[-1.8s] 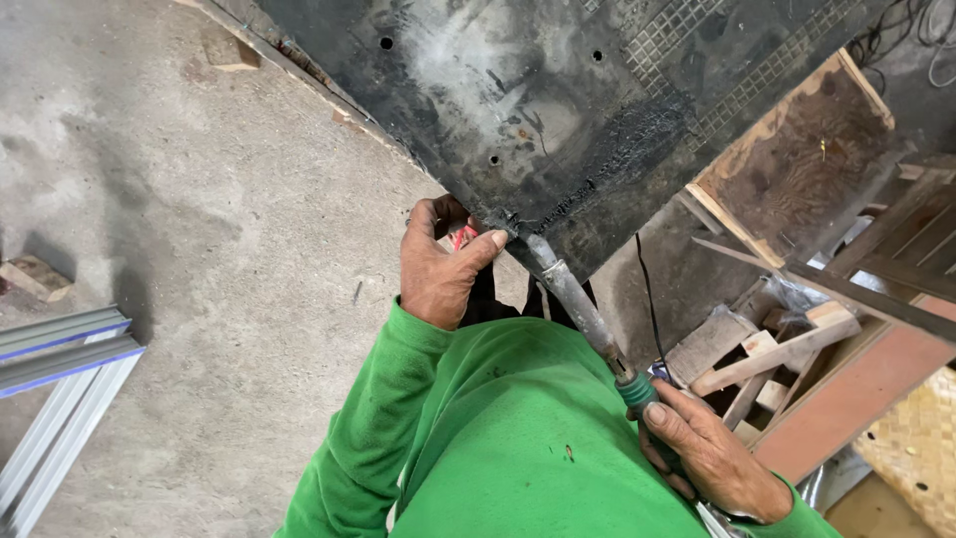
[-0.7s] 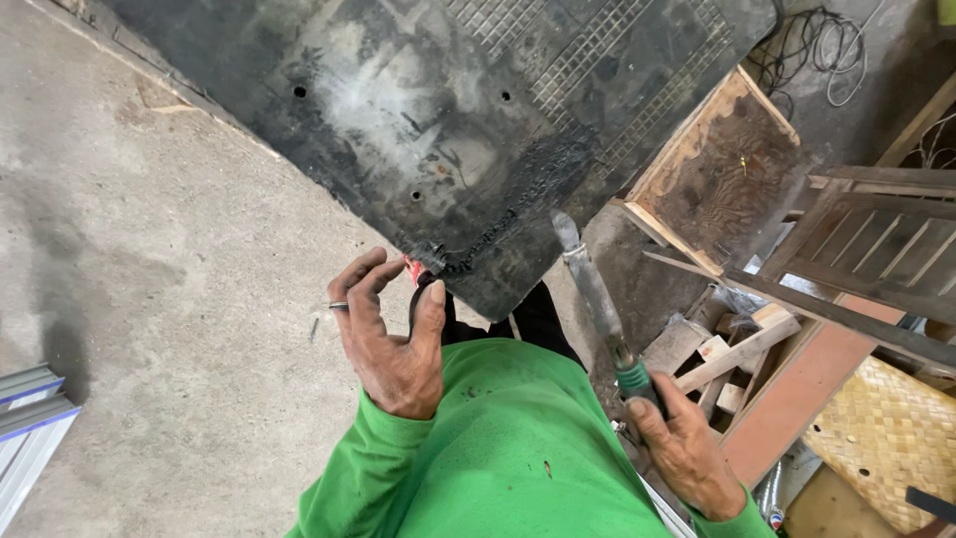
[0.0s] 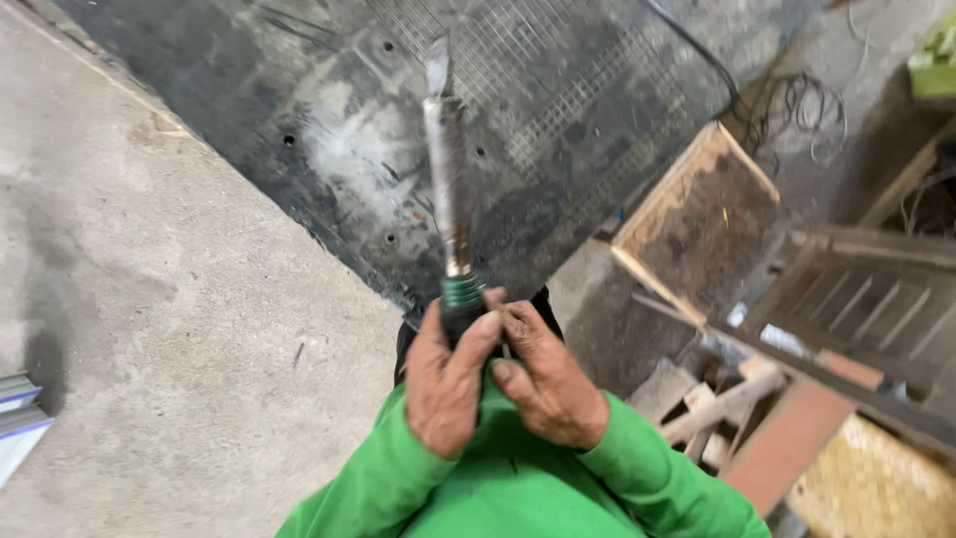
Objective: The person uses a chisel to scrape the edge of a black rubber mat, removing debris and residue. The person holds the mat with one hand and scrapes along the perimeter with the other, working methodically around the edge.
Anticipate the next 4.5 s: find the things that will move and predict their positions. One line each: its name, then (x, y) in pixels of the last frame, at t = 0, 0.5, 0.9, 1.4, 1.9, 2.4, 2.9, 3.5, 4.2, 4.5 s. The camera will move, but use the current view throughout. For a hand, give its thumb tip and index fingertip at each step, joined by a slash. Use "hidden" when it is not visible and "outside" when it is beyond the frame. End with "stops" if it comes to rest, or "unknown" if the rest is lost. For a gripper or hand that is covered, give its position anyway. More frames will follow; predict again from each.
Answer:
chisel-tipped metal tool with green and black handle: (454, 239) (468, 345) (501, 349) (506, 353) (518, 347) (537, 339) (542, 332) (542, 341) (547, 345) (551, 349)
left hand: (488, 331)/(489, 312) (501, 421)/(461, 413) (530, 425)/(489, 409) (527, 429)/(484, 422) (538, 424)/(498, 442) (568, 420)/(534, 445) (583, 415)/(548, 442) (581, 416)/(554, 437) (582, 420)/(558, 438) (587, 423)/(555, 446)
right hand: (504, 358)/(496, 301) (547, 70)/(525, 43) (524, 60)/(502, 41) (527, 56)/(508, 37) (516, 90)/(490, 71) (514, 122)/(476, 106) (514, 128)/(472, 109) (509, 132)/(472, 117) stops

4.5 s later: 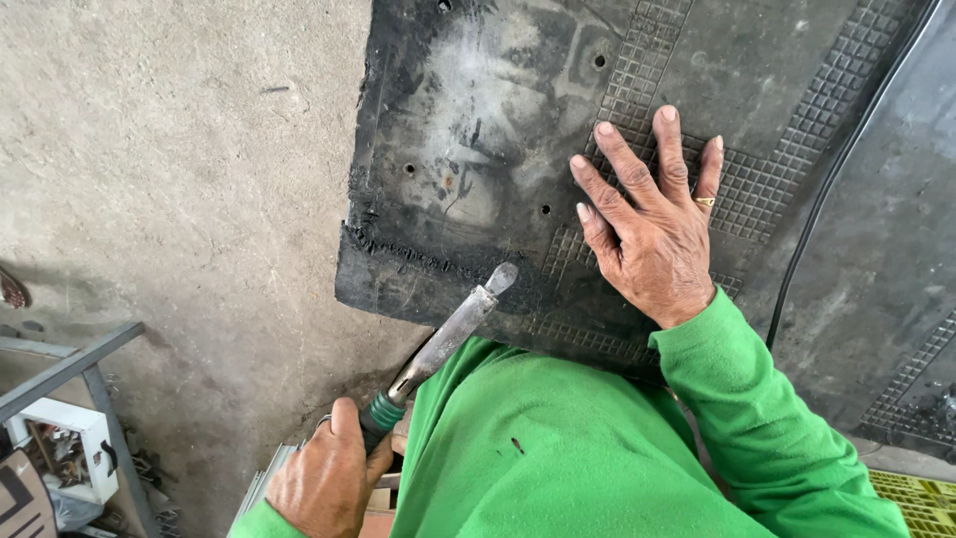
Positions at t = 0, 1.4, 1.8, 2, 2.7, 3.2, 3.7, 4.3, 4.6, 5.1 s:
chisel-tipped metal tool with green and black handle: (426, 360) (436, 364) (430, 361) (424, 362) (426, 361) (417, 366) (418, 361) (415, 360) (421, 358) (406, 347)
left hand: (391, 438)/(351, 427) (402, 436)/(359, 432) (391, 432)/(352, 425) (389, 433)/(345, 422) (395, 430)/(355, 430) (389, 437)/(348, 437) (382, 432)/(340, 433) (381, 432)/(333, 430) (390, 429)/(339, 430) (364, 409)/(313, 405)
right hand: (584, 206)/(575, 166) (573, 223)/(553, 185) (562, 289)/(548, 243) (559, 302)/(549, 257) (552, 309)/(548, 260) (538, 334)/(549, 269) (540, 333)/(551, 269) (546, 333)/(556, 266) (550, 329)/(561, 265) (548, 323)/(552, 269)

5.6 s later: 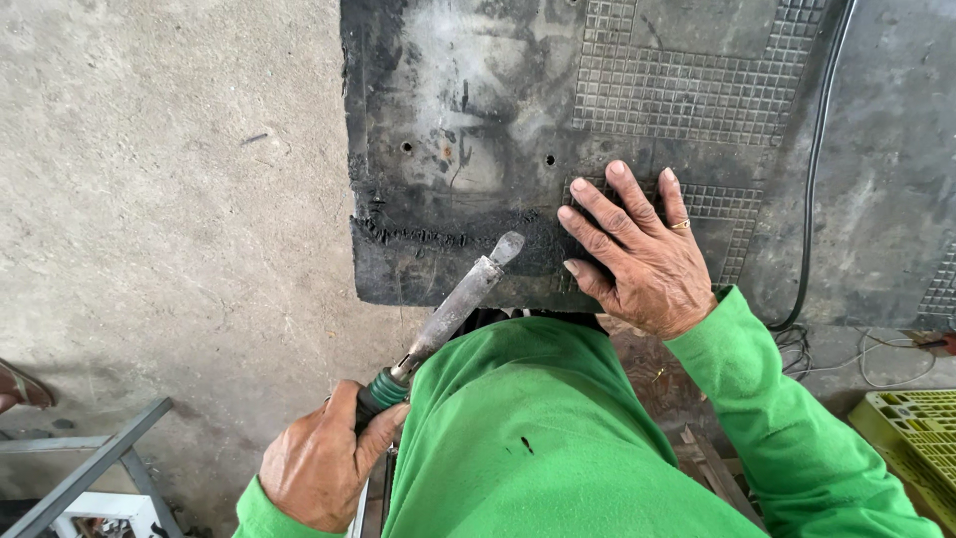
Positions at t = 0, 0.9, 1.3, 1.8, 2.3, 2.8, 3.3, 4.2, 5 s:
chisel-tipped metal tool with green and black handle: (427, 339) (434, 334) (446, 331) (454, 330) (458, 328) (429, 333) (429, 333) (454, 338) (458, 334)
left hand: (404, 408)/(364, 413) (412, 406)/(362, 415) (430, 401)/(381, 424) (441, 400)/(394, 426) (445, 399)/(399, 425) (411, 405)/(372, 406) (403, 406)/(362, 411) (440, 411)/(385, 429) (441, 402)/(387, 417)
right hand: (570, 270)/(565, 215) (574, 263)/(567, 208) (574, 259)/(565, 204) (576, 257)/(567, 202) (577, 255)/(569, 201) (574, 277)/(581, 228) (569, 273)/(576, 229) (581, 282)/(583, 234) (581, 280)/(585, 234)

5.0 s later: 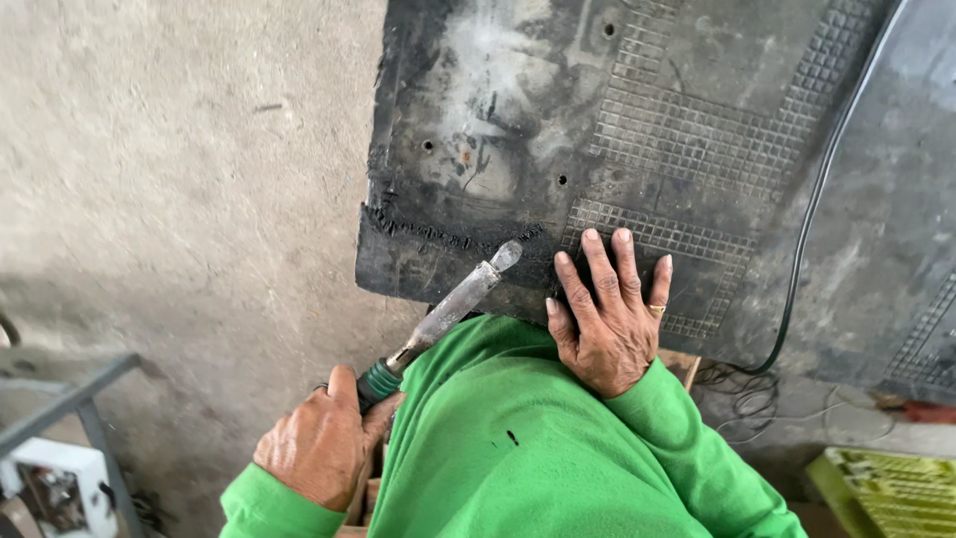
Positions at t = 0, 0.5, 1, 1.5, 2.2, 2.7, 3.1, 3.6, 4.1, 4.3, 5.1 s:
chisel-tipped metal tool with green and black handle: (424, 335) (401, 330) (399, 336) (410, 334) (425, 334) (428, 331) (425, 330) (424, 327) (426, 326) (407, 335) (423, 335)
left hand: (397, 399)/(343, 406) (365, 395)/(325, 395) (363, 399)/(323, 396) (377, 397)/(330, 400) (396, 396)/(347, 409) (401, 389)/(352, 407) (398, 389)/(349, 403) (397, 386)/(348, 399) (393, 391)/(347, 403) (385, 402)/(346, 410) (397, 405)/(351, 421)

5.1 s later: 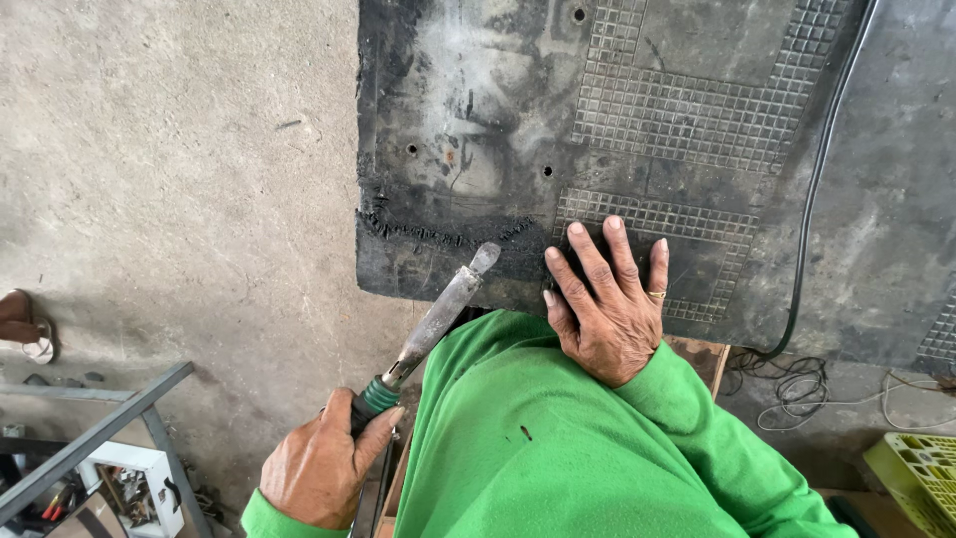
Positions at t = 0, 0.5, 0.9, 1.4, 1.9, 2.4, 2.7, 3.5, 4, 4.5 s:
chisel-tipped metal tool with green and black handle: (417, 344) (416, 350) (413, 350) (409, 339) (405, 331) (404, 330) (410, 331) (432, 359) (433, 369) (437, 367)
left hand: (391, 413)/(350, 429) (393, 419)/(352, 427) (389, 418)/(342, 429) (381, 401)/(330, 402) (371, 390)/(320, 392) (369, 388)/(321, 389) (381, 389)/(332, 391) (421, 427)/(384, 432) (422, 439)/(377, 450) (429, 434)/(379, 434)
right hand: (548, 291)/(549, 251) (551, 295)/(549, 254) (555, 295)/(551, 256) (564, 281)/(570, 241) (563, 278)/(570, 241) (562, 278)/(569, 241) (562, 277)/(570, 240) (552, 297)/(551, 258) (550, 310)/(544, 271) (549, 309)/(541, 274)

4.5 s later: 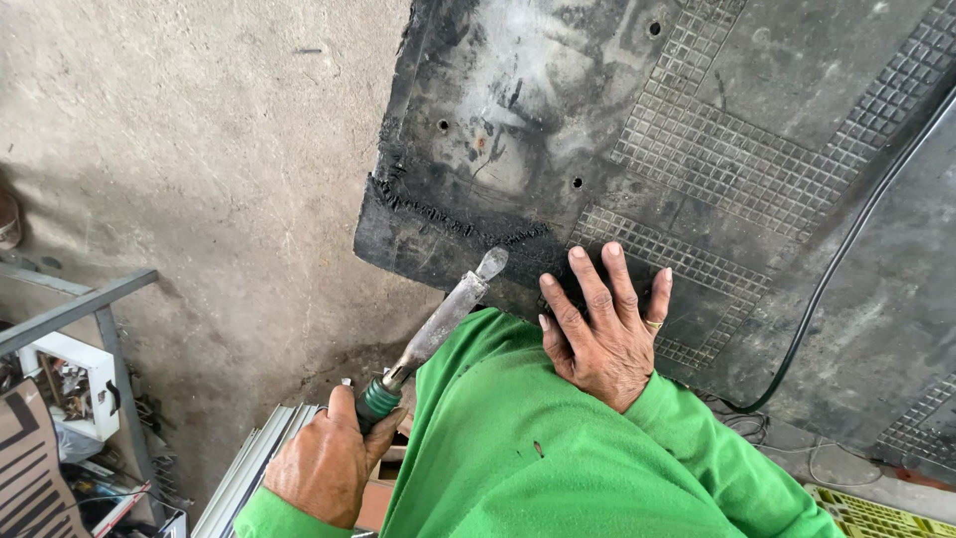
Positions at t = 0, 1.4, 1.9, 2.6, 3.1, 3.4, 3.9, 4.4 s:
chisel-tipped metal tool with green and black handle: (418, 350) (402, 341) (427, 326) (437, 332) (452, 347) (451, 353) (449, 354) (465, 371)
left hand: (398, 416)/(346, 406) (349, 394)/(322, 359) (371, 374)/(332, 346) (387, 385)/(336, 362) (416, 403)/(363, 388) (418, 410)/(366, 396) (416, 407)/(368, 396) (444, 431)/(404, 428)
right hand: (543, 316)/(544, 280) (626, 306)/(632, 272) (644, 314)/(643, 283) (645, 309)/(645, 279) (621, 307)/(616, 273) (618, 290)/(603, 254) (599, 265)/(577, 230) (575, 250)/(557, 235)

